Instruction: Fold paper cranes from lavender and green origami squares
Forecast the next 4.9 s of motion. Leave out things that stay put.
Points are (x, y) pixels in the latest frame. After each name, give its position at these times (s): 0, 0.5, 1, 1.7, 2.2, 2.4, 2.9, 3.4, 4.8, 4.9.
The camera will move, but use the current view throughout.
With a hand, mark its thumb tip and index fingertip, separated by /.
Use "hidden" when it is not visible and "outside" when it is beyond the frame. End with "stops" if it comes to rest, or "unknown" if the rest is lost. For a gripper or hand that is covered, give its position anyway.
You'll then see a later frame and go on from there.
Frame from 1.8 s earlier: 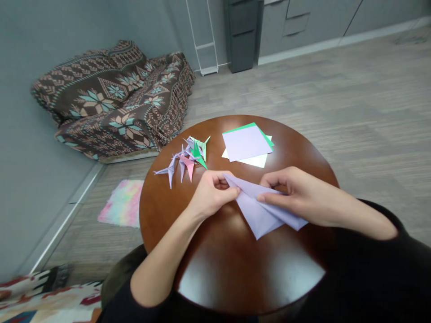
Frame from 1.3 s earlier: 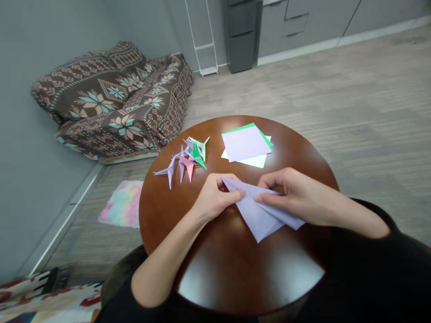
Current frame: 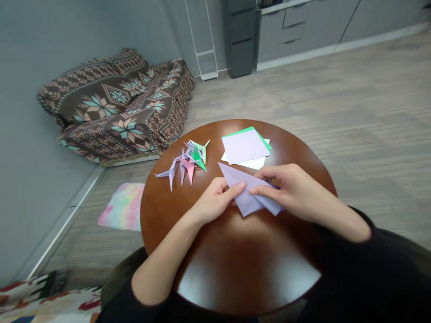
lavender origami paper: (249, 193) (233, 180) (229, 169) (226, 171) (227, 169) (229, 163) (232, 181) (234, 180) (231, 174) (232, 173)
left hand: (248, 185)/(252, 189) (221, 162)/(238, 164) (228, 174)/(233, 160) (225, 170)/(233, 155) (220, 164)/(227, 153) (210, 160)/(210, 154) (226, 178)/(226, 165) (223, 183)/(222, 175) (216, 177)/(214, 166) (215, 177)/(213, 168)
right hand: (251, 190)/(253, 192) (245, 186)/(234, 189) (252, 181)/(242, 181) (249, 180)/(241, 171) (249, 181)/(248, 172) (253, 176)/(250, 168) (263, 166)/(265, 145) (262, 165)/(267, 157) (254, 167)/(258, 169) (255, 167)/(256, 165)

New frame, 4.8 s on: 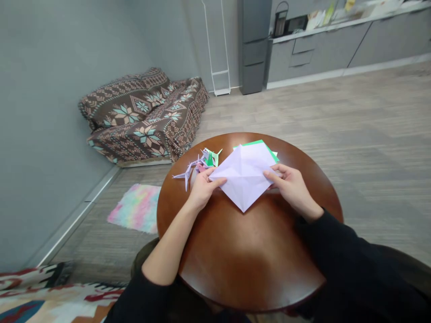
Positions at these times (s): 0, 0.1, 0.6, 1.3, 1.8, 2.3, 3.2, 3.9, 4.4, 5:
lavender origami paper: (242, 178) (243, 177) (240, 178) (237, 181) (242, 185) (247, 189) (252, 182) (245, 177) (244, 178) (247, 186)
left hand: (229, 179)/(227, 170) (229, 179)/(226, 172) (228, 176)/(226, 173) (228, 178)/(225, 173) (232, 182)/(229, 178) (236, 188)/(236, 174) (239, 191)/(237, 175) (229, 178)/(225, 171) (230, 178)/(228, 175) (239, 183)/(240, 180)
right hand: (263, 173)/(266, 176) (264, 172)/(265, 172) (259, 177)/(257, 164) (256, 186)/(253, 168) (257, 180)/(259, 177) (261, 179)/(272, 181) (263, 174)/(272, 176) (261, 179)/(261, 166) (260, 178)/(260, 175) (254, 183)/(253, 184)

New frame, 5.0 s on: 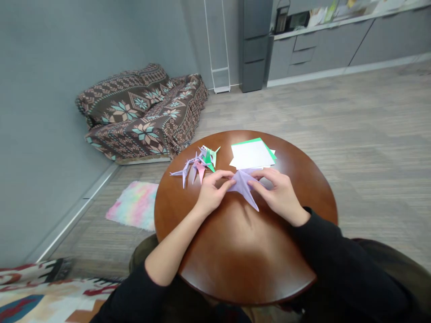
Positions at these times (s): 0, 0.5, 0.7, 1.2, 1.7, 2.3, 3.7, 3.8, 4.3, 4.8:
lavender origami paper: (243, 183) (243, 190) (242, 185) (240, 188) (235, 185) (240, 186) (237, 183) (239, 184) (242, 187) (251, 177)
left hand: (235, 180)/(236, 177) (239, 185)/(242, 187) (224, 171)/(239, 173) (233, 183)/(236, 177) (228, 177)/(224, 172) (234, 185)/(225, 171) (231, 182)/(229, 171) (234, 185)/(233, 176) (242, 188)/(242, 189) (227, 175)/(228, 159)
right hand: (250, 181)/(249, 182) (245, 185)/(243, 185) (248, 183)/(247, 185) (246, 190)/(245, 191) (251, 180)/(252, 168) (251, 181)/(253, 177) (248, 186)/(246, 187) (247, 186)/(245, 188) (244, 189)/(244, 188) (261, 172)/(261, 171)

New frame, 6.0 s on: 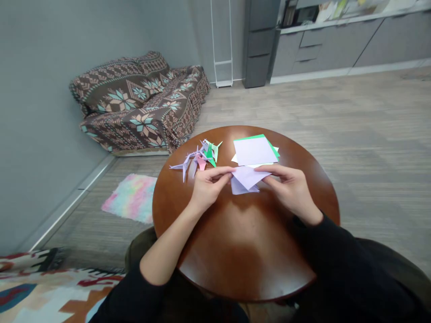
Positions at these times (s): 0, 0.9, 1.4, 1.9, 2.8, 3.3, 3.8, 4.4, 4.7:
lavender origami paper: (247, 179) (247, 177) (244, 184) (242, 175) (242, 176) (241, 177) (241, 178) (240, 175) (240, 172)
left hand: (234, 175)/(235, 170) (239, 176)/(228, 172) (248, 186)/(248, 180) (236, 173)/(244, 162) (235, 171)/(243, 164) (244, 181)/(240, 167) (241, 181)/(238, 169) (242, 181)/(238, 161) (241, 181)/(240, 161)
right hand: (262, 176)/(256, 171) (252, 179)/(257, 164) (255, 176)/(259, 169) (252, 177)/(255, 177) (250, 180)/(255, 180) (247, 185)/(252, 174) (249, 184)/(253, 176) (254, 181)/(252, 170) (249, 184)/(245, 173)

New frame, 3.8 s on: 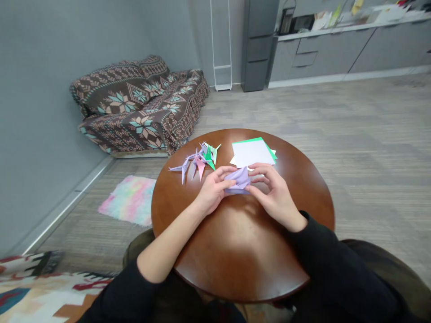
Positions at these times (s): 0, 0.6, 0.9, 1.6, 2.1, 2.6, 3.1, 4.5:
lavender origami paper: (238, 180) (237, 178) (237, 174) (243, 185) (246, 187) (250, 195) (249, 191) (243, 179)
left hand: (239, 183)/(236, 171) (240, 183)/(236, 163) (239, 183)/(238, 164) (242, 187)/(250, 176) (238, 180)/(239, 163) (243, 185)/(245, 190) (243, 185)/(239, 193) (245, 185)/(242, 182)
right hand: (247, 186)/(250, 179) (251, 184)/(249, 172) (247, 186)/(243, 175) (248, 187)/(243, 190) (247, 185)/(250, 177) (246, 185)/(249, 189) (258, 174)/(259, 178) (247, 188)/(253, 175)

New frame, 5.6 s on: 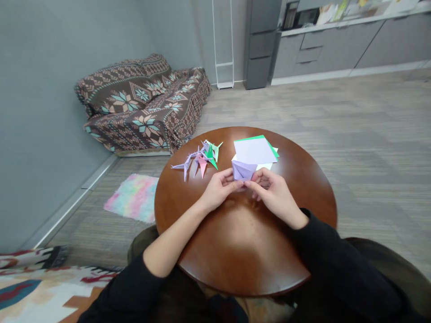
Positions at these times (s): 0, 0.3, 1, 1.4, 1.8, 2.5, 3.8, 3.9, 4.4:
lavender origami paper: (243, 173) (240, 175) (244, 182) (243, 179) (241, 184) (243, 177) (248, 182) stops
left hand: (245, 184)/(247, 177) (242, 178)/(244, 174) (241, 180)/(236, 191) (240, 178)/(236, 189) (240, 179)/(246, 182) (244, 180)/(245, 168) (241, 180)/(246, 173) (242, 182)/(246, 173) (244, 185)/(251, 176)
right hand: (245, 182)/(254, 185) (250, 180)/(253, 176) (251, 181)/(253, 182) (249, 182)/(252, 183) (245, 190)/(243, 189) (248, 181)/(249, 181) (252, 176)/(255, 177) (251, 177)/(256, 178) (249, 182)/(254, 173)

